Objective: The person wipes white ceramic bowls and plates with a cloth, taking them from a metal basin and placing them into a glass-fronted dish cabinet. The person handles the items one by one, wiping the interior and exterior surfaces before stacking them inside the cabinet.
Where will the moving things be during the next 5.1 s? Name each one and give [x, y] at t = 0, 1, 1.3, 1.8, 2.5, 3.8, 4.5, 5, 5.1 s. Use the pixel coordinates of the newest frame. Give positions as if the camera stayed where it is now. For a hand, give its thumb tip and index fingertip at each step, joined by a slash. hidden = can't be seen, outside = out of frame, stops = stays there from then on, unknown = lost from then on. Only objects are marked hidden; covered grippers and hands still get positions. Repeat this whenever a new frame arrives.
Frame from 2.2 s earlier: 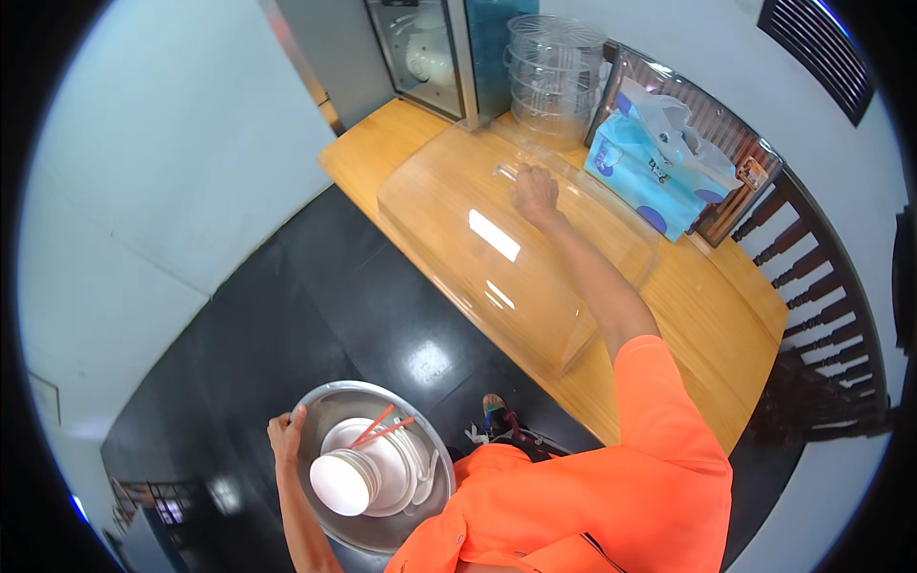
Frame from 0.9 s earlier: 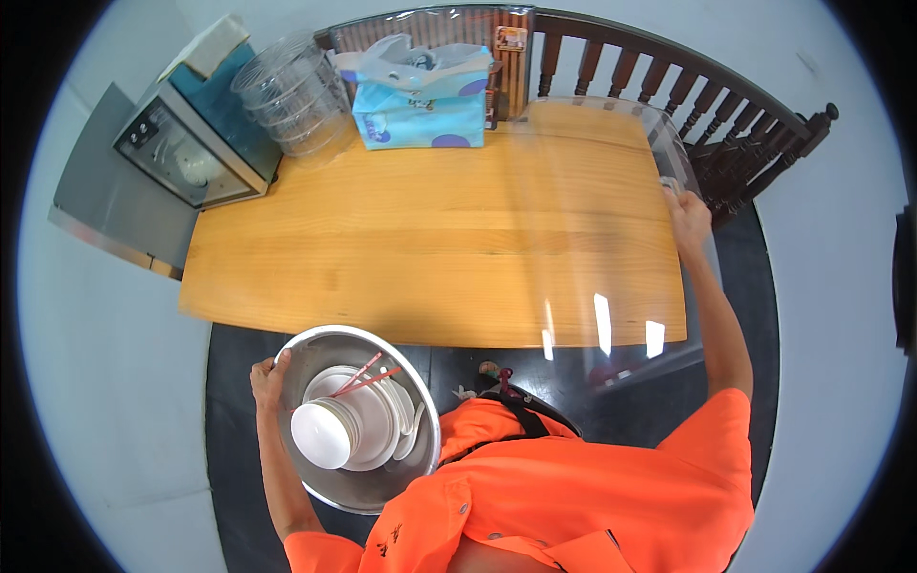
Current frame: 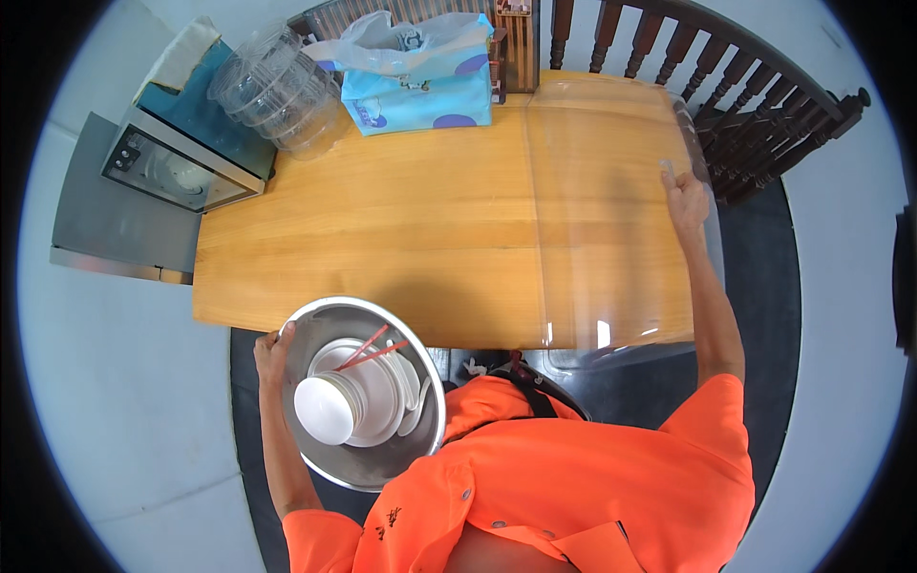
clear plastic food cover: [623, 215] [637, 197] [581, 173] stops
round metal basin: [361, 394] [328, 349] [335, 344] [349, 294] [384, 257] [348, 244] stops
pair of red chopsticks: [370, 351] [357, 318] [366, 308] [383, 267] [420, 227] [399, 152] [202, 245] [179, 273] [159, 262]
glass dish cabinet door: [179, 172] [179, 172] [179, 172] [179, 172] [179, 172] [121, 216] [111, 245] [95, 308] [97, 306]
stack of white bowls: [330, 408] [294, 347] [294, 343] [308, 286] [349, 248] [323, 234] stops
small shallow white dish: hidden hidden hidden [393, 306] [432, 264] [401, 265] stops
left hand: [290, 322]/[282, 349] [293, 257]/[280, 279] [290, 251]/[283, 271] [339, 202]/[321, 226] [375, 164]/[363, 174] [159, 200]/[155, 188] [130, 259]/[129, 252] [79, 357]/[64, 352] [80, 357]/[65, 355]
right hand: [665, 173]/[675, 186] [656, 125]/[665, 129] [644, 100]/[651, 92] [415, 338]/[414, 326] [462, 296]/[472, 288] [449, 182]/[460, 190] [227, 294]/[231, 302] [192, 303]/[202, 311] [173, 290]/[181, 299]

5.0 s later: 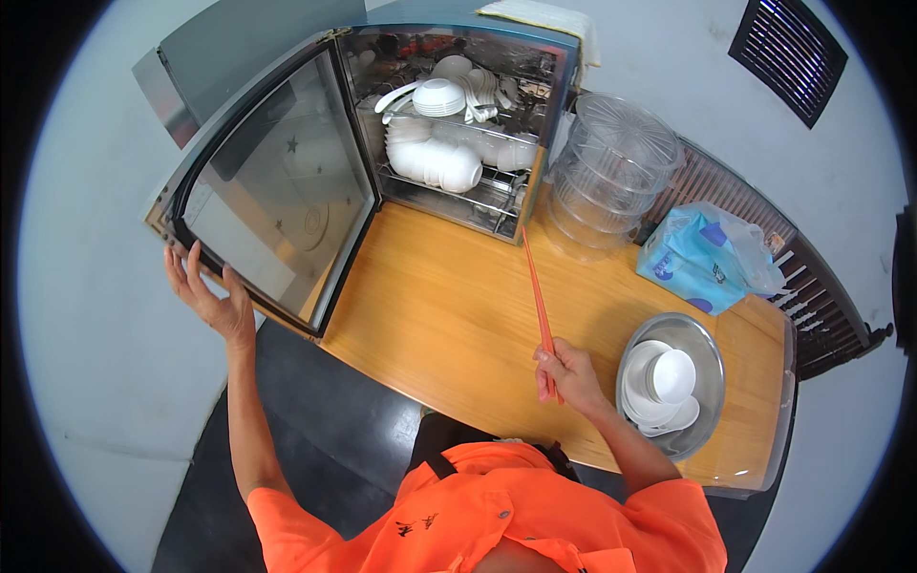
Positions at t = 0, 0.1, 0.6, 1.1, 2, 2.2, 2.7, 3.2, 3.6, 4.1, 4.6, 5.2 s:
pair of red chopsticks: [540, 312] [522, 280] [464, 128] [449, 123] [463, 131] [467, 132] [474, 127] stops
white cloth with yellow trim: [545, 20] [545, 20] [545, 20] [545, 20] [545, 20] [545, 20] [545, 20] [545, 20] [550, 18] [632, 127] [695, 498] [660, 506]
stack of white bowls: [671, 375] [671, 375] [671, 375] [671, 375] [671, 375] [671, 375] [671, 375] [671, 375] [671, 375] [671, 375] [671, 375] [646, 368]
left hand: [223, 262]/[198, 240] [221, 260]/[194, 241] [341, 237]/[341, 219] [400, 135]/[398, 116] [423, 134]/[425, 116] [424, 133]/[427, 116] [430, 146]/[433, 129] [466, 239]/[472, 238] [442, 275]/[449, 274] [448, 307]/[455, 309] [649, 363]/[645, 337] [638, 367]/[629, 352]
right hand: [541, 353]/[542, 364] [529, 327]/[527, 339] [503, 155]/[515, 158] [491, 131]/[496, 129] [501, 133]/[497, 130] [507, 136]/[503, 136] [457, 164]/[456, 153] [692, 258]/[685, 252] [565, 20]/[577, 9] [733, 62]/[714, 61] [728, 481]/[735, 459] [688, 493]/[684, 480]

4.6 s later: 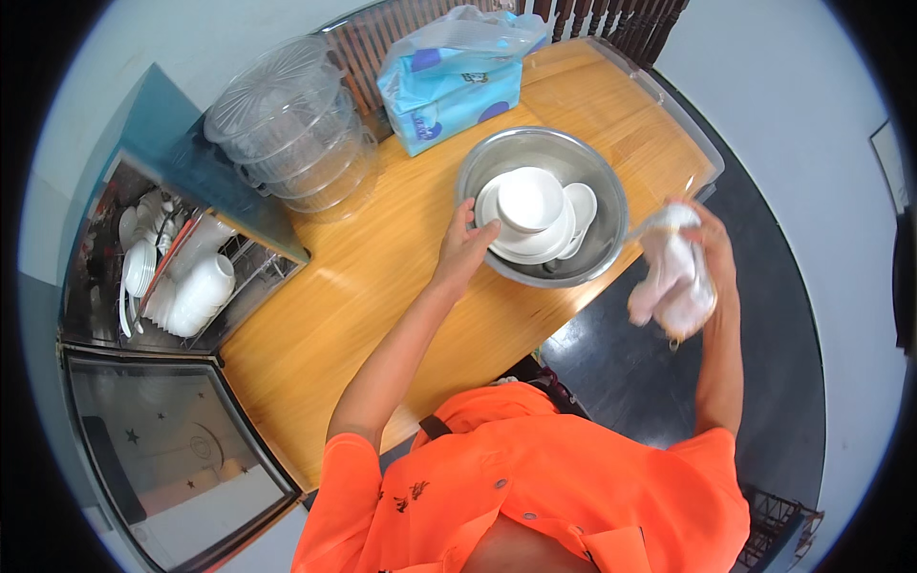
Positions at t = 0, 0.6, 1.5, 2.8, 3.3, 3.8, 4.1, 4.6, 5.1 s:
white cloth with yellow trim: [673, 275] [655, 290] [667, 282] [661, 287] [656, 286] [624, 311] [605, 340] [604, 365] [616, 347]
stack of white bowls: [529, 201] [508, 212] [575, 199] [573, 214] [526, 217] [416, 304] [430, 306] [438, 297] [442, 297]
left hand: [493, 223]/[467, 204] [499, 220]/[480, 217] [569, 205]/[595, 199] [569, 220]/[586, 217] [525, 219]/[508, 215] [413, 309]/[401, 301] [419, 309]/[408, 298] [422, 300]/[412, 274] [411, 269]/[395, 250]
right hand: [686, 232]/[670, 205] [663, 257]/[647, 251] [681, 246]/[662, 243] [673, 253]/[655, 244] [665, 252]/[645, 248] [628, 284]/[609, 277] [610, 315]/[593, 304] [614, 340]/[599, 328] [625, 316]/[611, 307]

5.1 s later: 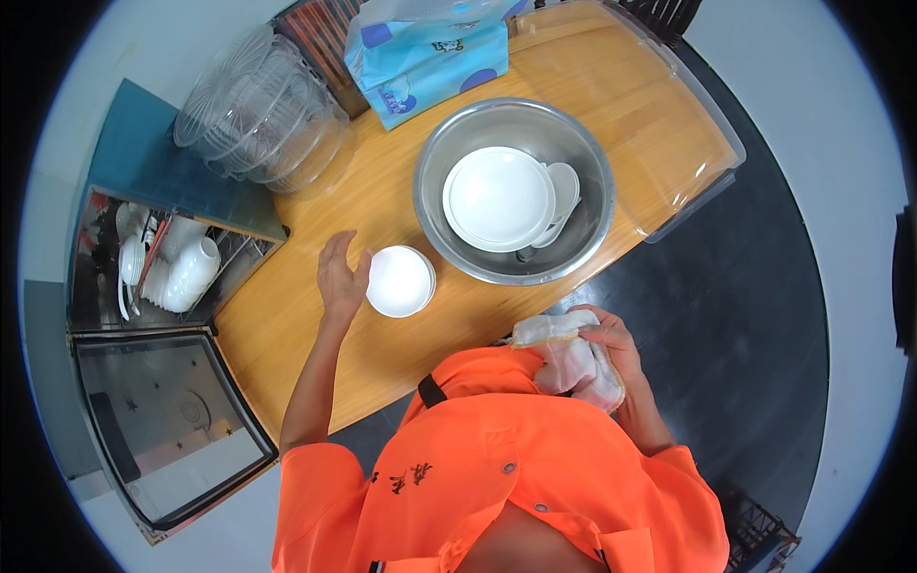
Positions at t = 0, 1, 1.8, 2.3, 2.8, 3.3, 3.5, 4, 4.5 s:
white cloth with yellow trim: [573, 358] [629, 340] [601, 332] [607, 342] [610, 338] [614, 276] [577, 215] [516, 233] [551, 187]
small shallow white dish: [563, 188] [556, 193] [489, 208] [481, 206] [484, 206] [472, 206] [511, 200] [500, 219] [492, 196]
left hand: [372, 252]/[357, 232] [550, 179]/[557, 177] [478, 205]/[469, 190] [470, 197]/[459, 183] [471, 193]/[465, 185] [452, 190]/[476, 177] [470, 180]/[504, 164] [474, 181]/[499, 177] [459, 175]/[475, 166]
right hand: [584, 329]/[571, 314] [644, 320]/[636, 304] [609, 305]/[596, 291] [618, 315]/[605, 299] [620, 307]/[607, 292] [630, 240]/[615, 223] [589, 191]/[580, 163] [507, 208]/[496, 201] [543, 166]/[535, 152]

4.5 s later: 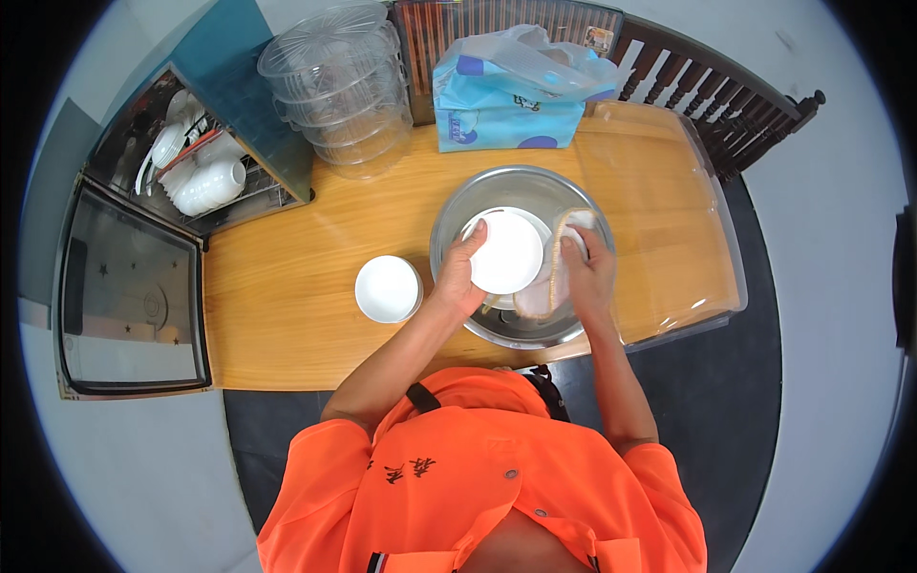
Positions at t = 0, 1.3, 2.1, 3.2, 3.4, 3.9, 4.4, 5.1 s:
white cloth with yellow trim: [559, 266] [486, 247] [353, 357] [356, 367] [351, 366] [400, 398] [528, 415] [540, 367]
small shallow white dish: [504, 254] [475, 281] [166, 139] [184, 136] [184, 136] [169, 143] stops
small shallow white dish: hidden hidden [498, 262] [498, 262] [498, 262] [498, 262] [501, 260] [501, 241]
left hand: [485, 222]/[502, 220] [463, 295]/[468, 285] [150, 150]/[149, 147] [170, 135]/[163, 140] [167, 136]/[157, 140] [351, 229]/[354, 219] [483, 288]/[484, 290] [485, 233]/[489, 235]
right hand: [559, 246]/[559, 230] [492, 269]/[487, 244] [368, 319]/[370, 301] [379, 336]/[381, 320] [374, 339]/[375, 324] [426, 374]/[412, 359] [560, 398]/[547, 385] [581, 343]/[574, 324]

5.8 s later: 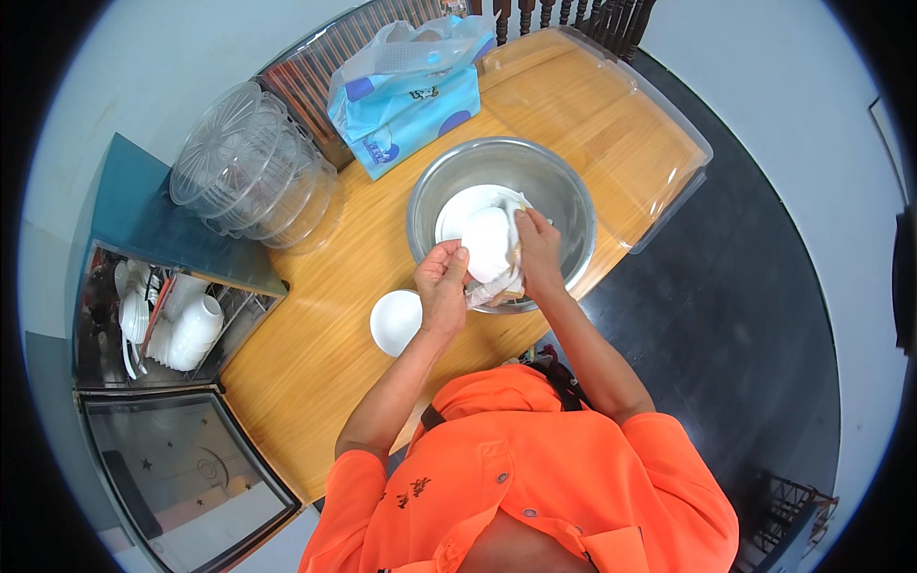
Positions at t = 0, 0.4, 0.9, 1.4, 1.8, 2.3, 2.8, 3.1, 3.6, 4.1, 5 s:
white cloth with yellow trim: [504, 265] [545, 235] [526, 263] [487, 320] [496, 322] [490, 312] [478, 315] [507, 283] [521, 315] [498, 287] [531, 343]
small shallow white dish: [486, 244] [486, 248] [471, 274] [467, 277] [457, 275] [460, 280] [451, 281] [437, 278] [484, 280] [438, 284] [471, 316]
left hand: [462, 248]/[471, 244] [449, 244]/[507, 246] [431, 249]/[477, 231] [439, 250]/[481, 237] [420, 251]/[465, 235] [423, 257]/[472, 244] [416, 257]/[453, 241] [386, 259]/[440, 232] [419, 298]/[418, 270] [423, 309]/[424, 300] [435, 350]/[439, 341]
right hand: [523, 212]/[507, 213] [508, 253]/[517, 235] [519, 250]/[524, 229] [468, 277]/[466, 267] [480, 287]/[476, 274] [458, 309]/[453, 296] [466, 267]/[460, 254] [510, 251]/[504, 246] [513, 273]/[511, 265] [504, 251]/[495, 242] [512, 286]/[492, 276]

